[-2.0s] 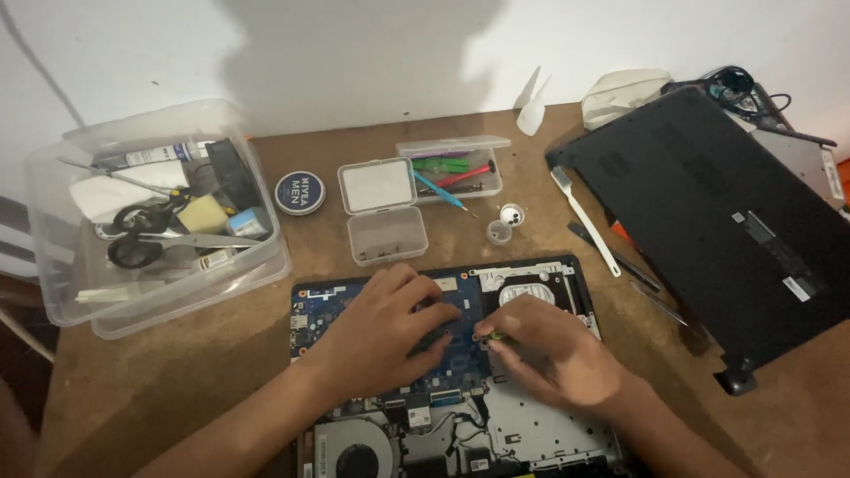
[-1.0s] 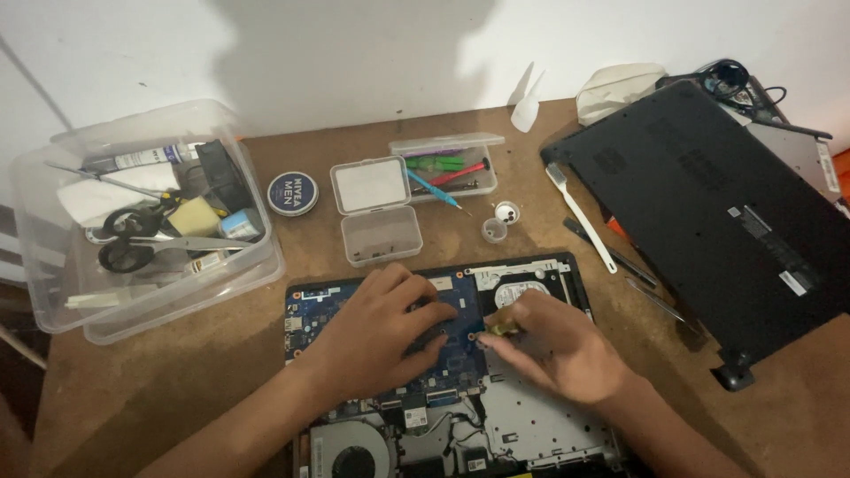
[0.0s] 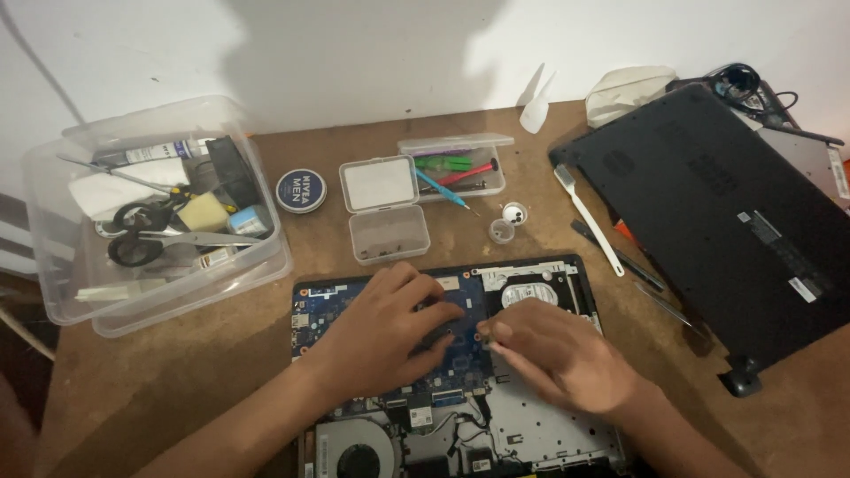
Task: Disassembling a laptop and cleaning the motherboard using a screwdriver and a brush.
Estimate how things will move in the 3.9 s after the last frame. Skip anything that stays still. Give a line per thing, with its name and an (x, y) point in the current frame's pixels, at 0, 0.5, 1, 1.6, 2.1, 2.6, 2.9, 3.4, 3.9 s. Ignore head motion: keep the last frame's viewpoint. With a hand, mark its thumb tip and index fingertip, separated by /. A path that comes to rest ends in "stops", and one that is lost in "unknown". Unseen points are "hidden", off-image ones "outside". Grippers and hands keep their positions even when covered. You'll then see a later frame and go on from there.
lime green precision screwdriver: (497, 336) (506, 332) (509, 325) (501, 334) (506, 333) (513, 325) (510, 334) (507, 338) (512, 330)
right hand: (500, 355)/(501, 321) (510, 348)/(516, 310) (489, 339)/(527, 294) (495, 349)/(495, 334) (504, 347)/(508, 308) (515, 339)/(527, 295) (493, 343)/(516, 340) (510, 346)/(516, 314) (507, 344)/(528, 308)

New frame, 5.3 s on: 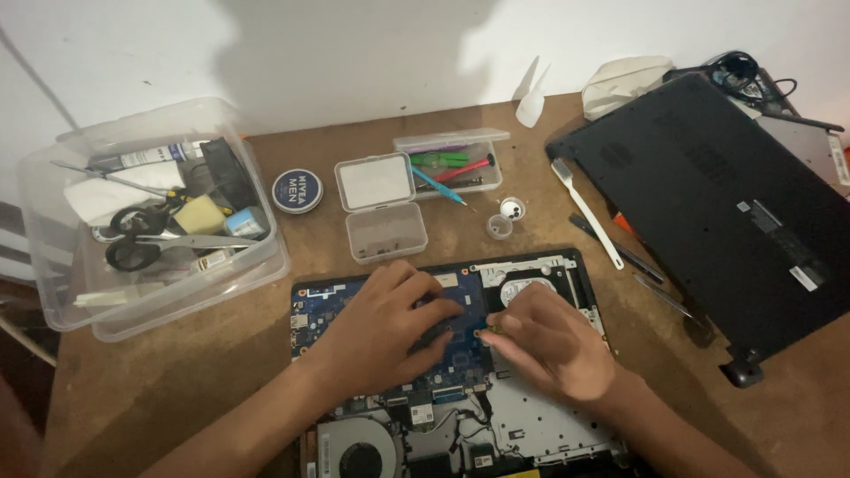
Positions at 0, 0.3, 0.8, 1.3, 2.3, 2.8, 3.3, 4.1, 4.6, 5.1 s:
lime green precision screwdriver: (494, 328) (498, 332) (496, 329) (502, 325) (490, 333) (541, 293) (551, 265) (423, 196) (417, 203) (444, 186)
left hand: (452, 335)/(458, 311) (451, 335)/(456, 311) (449, 335)/(455, 313) (452, 336)/(457, 310) (451, 335)/(456, 311) (440, 305)/(438, 300) (390, 254)/(390, 243) (387, 263)/(388, 246) (380, 267)/(384, 245) (384, 270)/(386, 247)
right hand: (488, 334)/(506, 313) (498, 345)/(510, 312) (498, 347)/(507, 304) (496, 345)/(502, 296) (497, 363)/(502, 316) (525, 331)/(560, 260) (538, 297)/(584, 224) (422, 219)/(443, 153) (418, 229)/(430, 163) (434, 215)/(473, 126)

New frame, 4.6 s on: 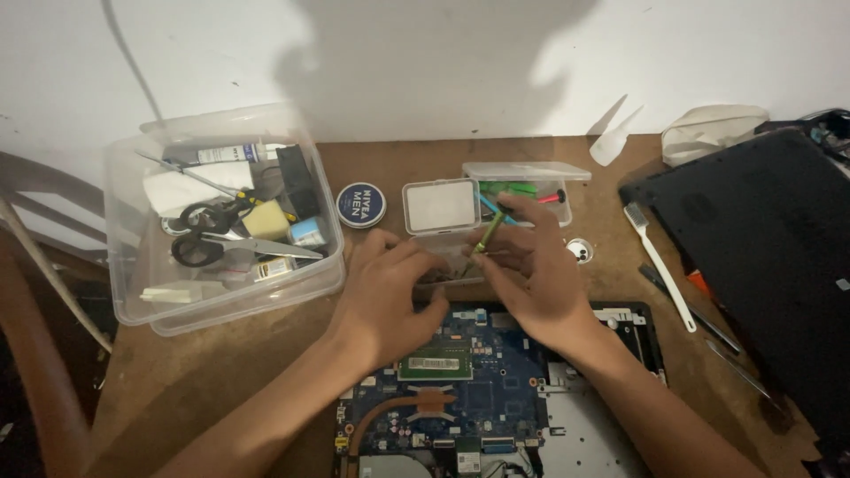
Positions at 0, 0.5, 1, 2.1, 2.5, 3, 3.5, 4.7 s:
lime green precision screwdriver: (487, 235) (528, 226) (665, 277) (674, 336) (629, 374) (609, 385) (577, 390) (560, 383)
tiny dark screw: hidden (477, 276) (577, 340) (571, 401) hidden hidden hidden hidden
left hand: (440, 296)/(446, 273) (443, 300)/(447, 275) (546, 384)/(536, 341) (557, 403)/(536, 401) (533, 384)/(516, 379) (519, 376)/(511, 366) (507, 375)/(496, 365) (500, 369)/(486, 365)
right hand: (484, 262)/(507, 196) (511, 254)/(570, 168) (646, 307)/(732, 218) (662, 354)/(766, 268) (576, 407)/(722, 357) (563, 406)/(688, 377) (546, 409)/(590, 374) (539, 412)/(607, 381)

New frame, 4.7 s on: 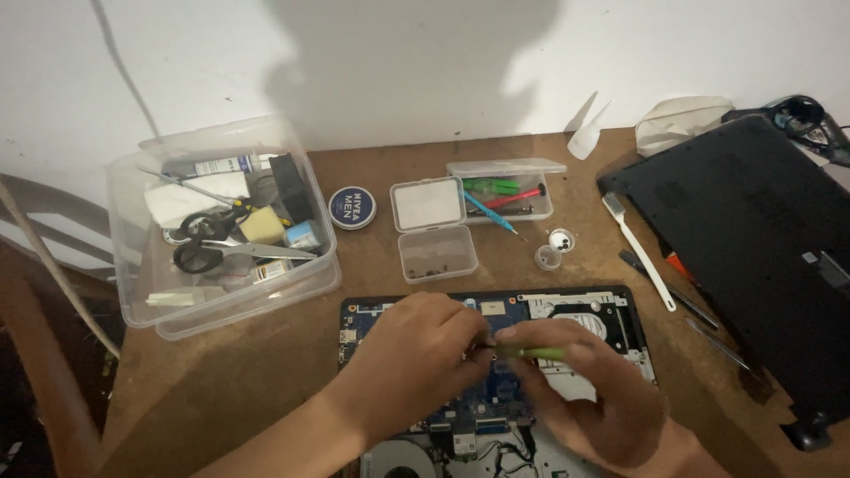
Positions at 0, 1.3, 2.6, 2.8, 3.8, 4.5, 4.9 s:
lime green precision screwdriver: (537, 352) (700, 326) (714, 328) (718, 325) (700, 318) (712, 309) (719, 310)
left hand: (487, 349)/(473, 346) (648, 356)/(642, 348) (638, 358)/(634, 331) (630, 344)/(631, 326) (620, 348)/(611, 289) (629, 348)/(623, 314) (635, 347)/(626, 321)
right hand: (522, 384)/(573, 342) (697, 354)/(725, 304) (701, 357)/(747, 304) (704, 354)/(753, 300) (683, 344)/(738, 298) (689, 334)/(754, 281) (695, 335)/(768, 284)

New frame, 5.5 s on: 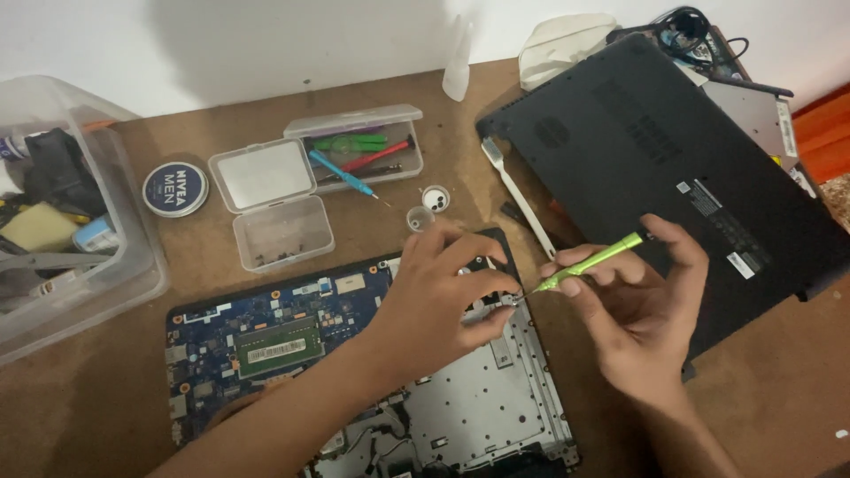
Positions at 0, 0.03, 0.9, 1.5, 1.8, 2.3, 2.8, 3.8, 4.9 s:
lime green precision screwdriver: (591, 262) (594, 260) (593, 265) (559, 285) (558, 282) (553, 283) (548, 286) (541, 288) (539, 288)
right hand: (568, 288)/(640, 224) (570, 288)/(643, 222) (572, 287)/(654, 232) (541, 318)/(595, 259) (550, 314)/(587, 254) (527, 301)/(578, 244) (527, 304)/(570, 247) (521, 303)/(542, 253) (528, 312)/(552, 268)

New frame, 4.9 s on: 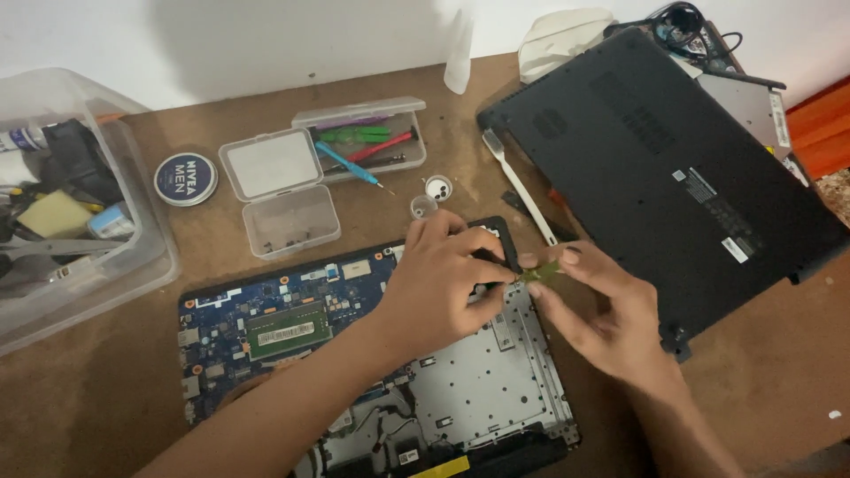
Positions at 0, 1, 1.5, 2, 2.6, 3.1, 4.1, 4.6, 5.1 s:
right hand: (530, 295)/(553, 250) (516, 288)/(534, 244) (523, 282)/(537, 240) (518, 300)/(546, 246) (534, 278)/(539, 251) (516, 298)/(551, 245) (530, 273)/(555, 233) (513, 289)/(551, 227) (524, 287)/(566, 222)

